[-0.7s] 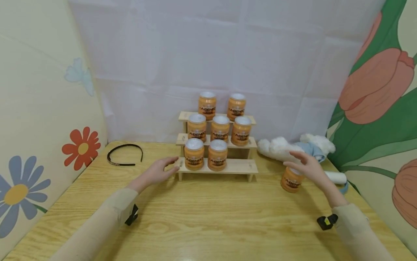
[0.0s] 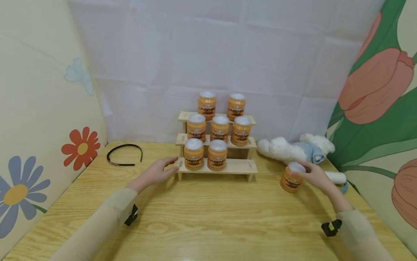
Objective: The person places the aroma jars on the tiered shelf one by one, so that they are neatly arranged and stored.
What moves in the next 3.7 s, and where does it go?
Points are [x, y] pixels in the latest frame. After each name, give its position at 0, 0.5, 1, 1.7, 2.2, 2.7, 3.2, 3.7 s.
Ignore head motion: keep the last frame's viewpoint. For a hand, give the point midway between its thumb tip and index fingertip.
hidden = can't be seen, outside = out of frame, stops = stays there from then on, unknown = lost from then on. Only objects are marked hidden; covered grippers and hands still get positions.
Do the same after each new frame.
orange aroma jar with white lid: [293, 178] [289, 178] [289, 178] [281, 179] [269, 164] [251, 161] [244, 159] hidden
right hand: [280, 165] [276, 167] [274, 170] [266, 167] [256, 153] [238, 151] [231, 148] unknown

